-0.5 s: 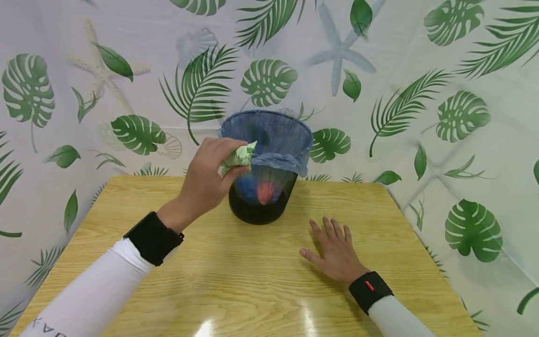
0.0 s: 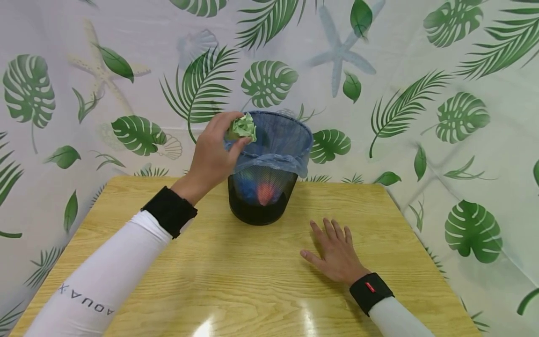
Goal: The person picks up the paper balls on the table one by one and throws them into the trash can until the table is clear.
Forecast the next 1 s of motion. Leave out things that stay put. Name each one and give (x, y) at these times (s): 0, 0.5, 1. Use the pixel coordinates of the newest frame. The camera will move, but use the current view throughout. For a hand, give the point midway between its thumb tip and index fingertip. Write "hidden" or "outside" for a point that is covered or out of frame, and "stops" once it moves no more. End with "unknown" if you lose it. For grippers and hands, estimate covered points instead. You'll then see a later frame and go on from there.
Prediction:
light green crumpled paper ball: (243, 127) (251, 136) hidden
left hand: (257, 132) (263, 135) (252, 148)

